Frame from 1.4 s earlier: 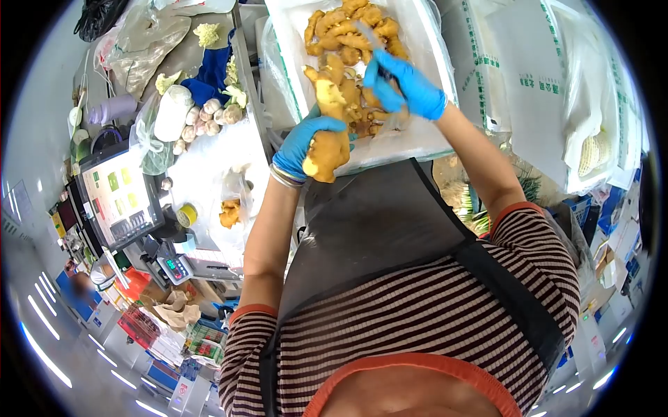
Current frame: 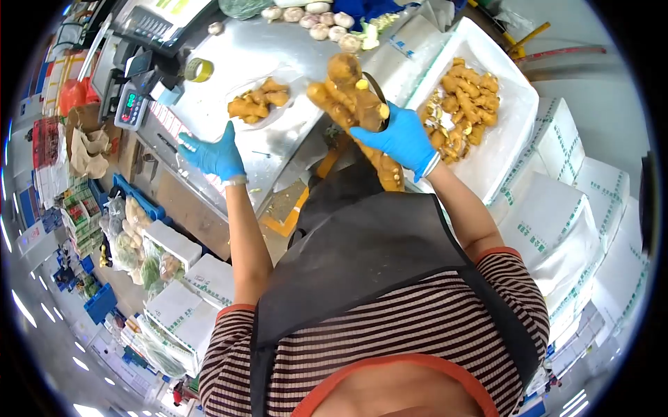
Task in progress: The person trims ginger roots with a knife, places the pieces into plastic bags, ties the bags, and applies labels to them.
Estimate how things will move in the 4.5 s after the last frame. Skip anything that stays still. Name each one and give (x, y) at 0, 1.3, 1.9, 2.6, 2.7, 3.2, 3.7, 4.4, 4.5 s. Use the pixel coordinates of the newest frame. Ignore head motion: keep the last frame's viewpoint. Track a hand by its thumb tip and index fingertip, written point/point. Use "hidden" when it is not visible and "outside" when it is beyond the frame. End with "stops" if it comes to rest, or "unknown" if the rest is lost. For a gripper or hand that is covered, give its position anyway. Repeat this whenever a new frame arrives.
curved knife with wooden handle: (377, 96) (282, 163) (274, 196) (264, 248) (271, 231) (304, 163) (329, 82) (319, 70) (319, 71)
large branched ginger root: (357, 109) (245, 129) (348, 198) (258, 200) (257, 181) (305, 125) (333, 114) hidden hidden
clear plastic bag of ginger: (261, 100) (256, 113) (260, 156) (234, 162) (235, 160) (241, 152) stops
left hand: (231, 123)/(189, 134) (227, 150)/(238, 155) (195, 156)/(205, 157) (190, 155)/(201, 140) (192, 148)/(202, 134) (196, 144)/(209, 132) (247, 141)/(230, 135) (343, 159)/(349, 160) (338, 167)/(344, 167)
right hand: (357, 130)/(368, 110) (255, 139)/(258, 146) (360, 216)/(356, 211) (242, 213)/(242, 244) (245, 194)/(245, 220) (273, 139)/(273, 145) (294, 71)/(288, 78) (307, 71)/(292, 70) (304, 69)/(292, 73)

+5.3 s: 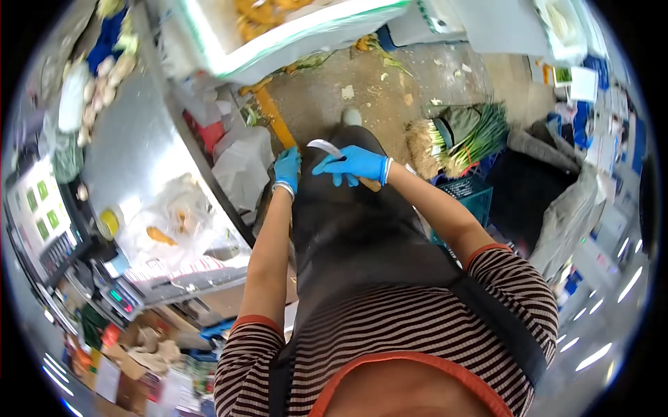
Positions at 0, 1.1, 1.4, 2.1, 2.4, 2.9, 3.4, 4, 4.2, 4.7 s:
curved knife with wooden handle: (342, 160) hidden hidden (371, 75) (383, 106) (444, 120) (349, 138) (192, 189) (183, 180) (127, 171)
large branched ginger root: hidden hidden hidden hidden (369, 95) (413, 100) (290, 233) (169, 237) (174, 222) (131, 205)
clear plastic bag of ginger: (175, 224) (175, 224) (175, 224) (175, 224) (175, 224) (175, 224) (175, 224) (175, 224) (175, 224) (155, 200)
long knobby ginger piece: hidden (268, 81) (274, 84) (290, 93) (298, 97) (366, 115) (292, 172) (198, 260) (197, 237) (148, 277)
small ginger chunk: hidden (287, 67) (287, 67) (288, 62) (299, 83) (372, 103) hidden hidden hidden hidden
left hand: (296, 148)/(299, 149) (272, 98)/(266, 97) unknown
right hand: (327, 169)/(319, 172) (371, 83)/(372, 83) unknown

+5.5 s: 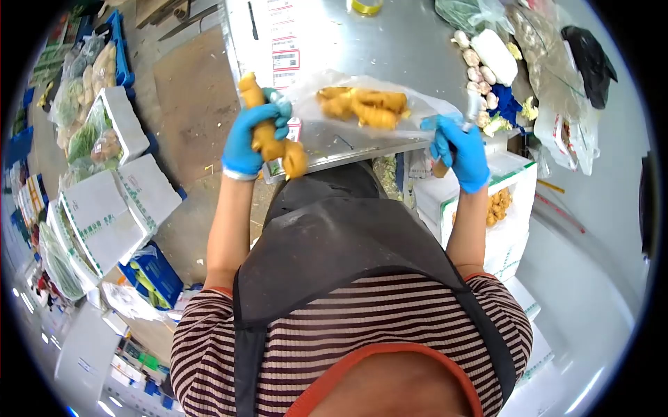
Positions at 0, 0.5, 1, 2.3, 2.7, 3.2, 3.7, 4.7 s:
curved knife with wooden handle: (443, 162) (200, 119) (221, 107) hidden (492, 247) (490, 244) (488, 240) (376, 213)
large branched ginger root: (365, 106) (155, 171) (184, 138) hidden hidden hidden hidden hidden
clear plastic bag of ginger: (363, 107) (178, 158) (197, 131) (205, 130) stops
long knobby ginger piece: (267, 130) (145, 216) (194, 174) (364, 101) (364, 109) stops
slender ginger piece: hidden hidden hidden hidden hidden (451, 194) (491, 215) (205, 133)
left hand: (276, 108)/(278, 99) (128, 202)/(130, 197) (177, 163)/(177, 162) (271, 127)/(283, 117) (451, 185)/(453, 181) (480, 232)/(481, 228) (490, 222)/(489, 215) (197, 136)/(198, 127)
right hand: (436, 118)/(421, 127) (175, 112)/(180, 129) (195, 109)/(205, 100) (354, 133)/(360, 139) (491, 236)/(490, 229) (451, 198)/(454, 201) (494, 231)/(483, 234) (363, 182)/(350, 179)

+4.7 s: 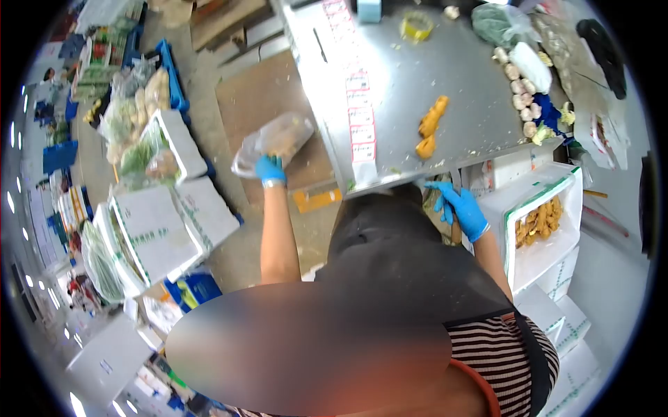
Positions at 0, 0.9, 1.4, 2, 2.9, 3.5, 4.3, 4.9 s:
curved knife with wooden handle: (456, 216) (509, 274) (514, 263) (520, 249) hidden hidden (543, 219) (452, 147)
clear plastic bag of ginger: (274, 143) (274, 143) (274, 143) (274, 143) (274, 143) (274, 143) (274, 143) (263, 154)
short smooth ginger piece: hidden hidden hidden (515, 246) (546, 217) (537, 237) (330, 176) hidden
left hand: (267, 154)/(269, 146) (513, 253)/(531, 245) (515, 247)/(516, 252) (518, 245)/(529, 247) (554, 209)/(553, 216) (533, 247)/(527, 238) (339, 174)/(340, 174) (254, 176)/(256, 170)
right hand: (444, 186)/(430, 186) (511, 253)/(507, 257) (547, 242)/(540, 244) (522, 242)/(520, 239) (540, 233)/(549, 225) (541, 243)/(545, 236) (536, 213)/(533, 205) (429, 122)/(433, 115)

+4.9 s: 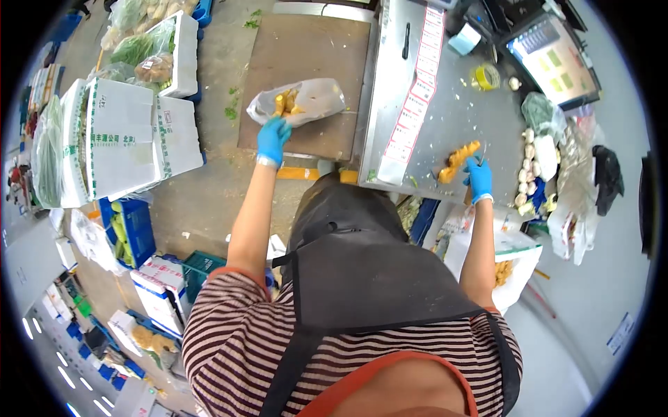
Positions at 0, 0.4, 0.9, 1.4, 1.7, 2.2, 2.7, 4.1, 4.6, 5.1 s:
curved knife with wooden handle: (471, 186) (491, 146) stops
clear plastic bag of ginger: (297, 103) (291, 101) (301, 96) (416, 116) (446, 128) (462, 128) (441, 113) (436, 117) (436, 117) (448, 109)
red and white label: hidden hidden hidden hidden (435, 156) (435, 156) (435, 156) (429, 155) (439, 151) (450, 148)
left hand: (277, 121)/(280, 116) (239, 132)/(232, 131) (262, 107)/(269, 103) (406, 94)/(410, 66) (439, 114)/(440, 113) (463, 107)/(464, 95) (462, 138)/(460, 125) (409, 168)/(410, 156) (408, 165)/(404, 153) (435, 124)/(430, 101)
right hand: (468, 158)/(470, 154) (440, 95)/(451, 87) (332, 80)/(332, 81) (427, 86)/(416, 87) (459, 101)/(457, 98) (492, 105)/(478, 92) (464, 89)/(461, 88) (429, 151)/(430, 152) (422, 150)/(423, 151) (457, 145)/(455, 146)

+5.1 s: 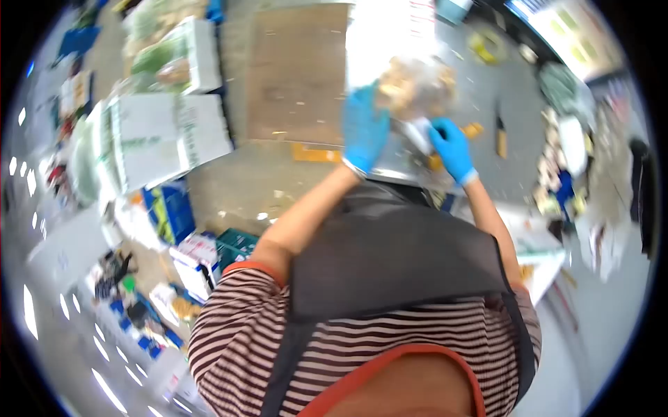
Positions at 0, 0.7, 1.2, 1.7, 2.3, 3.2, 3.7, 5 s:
clear plastic bag of ginger: (415, 89) (419, 103) (428, 100) (405, 116) (406, 116) (137, 99) (51, 166) hidden
red and white label: (420, 133) (423, 151) (486, 82) (432, 101) (259, 76) (93, 110) hidden hidden
left hand: (387, 110)/(377, 85) (407, 167)/(398, 165) (434, 114)/(438, 83) (412, 139)/(428, 134) (426, 125)/(435, 123) (107, 128)/(107, 123) (37, 175)/(36, 170) (366, 135)/(345, 133)
right hand: (431, 130)/(432, 131) (433, 155)/(435, 156) (492, 85)/(495, 78) (429, 129)/(426, 113) (421, 100)/(433, 103) (263, 73)/(259, 81) (188, 74)/(189, 80) (404, 185)/(403, 186)

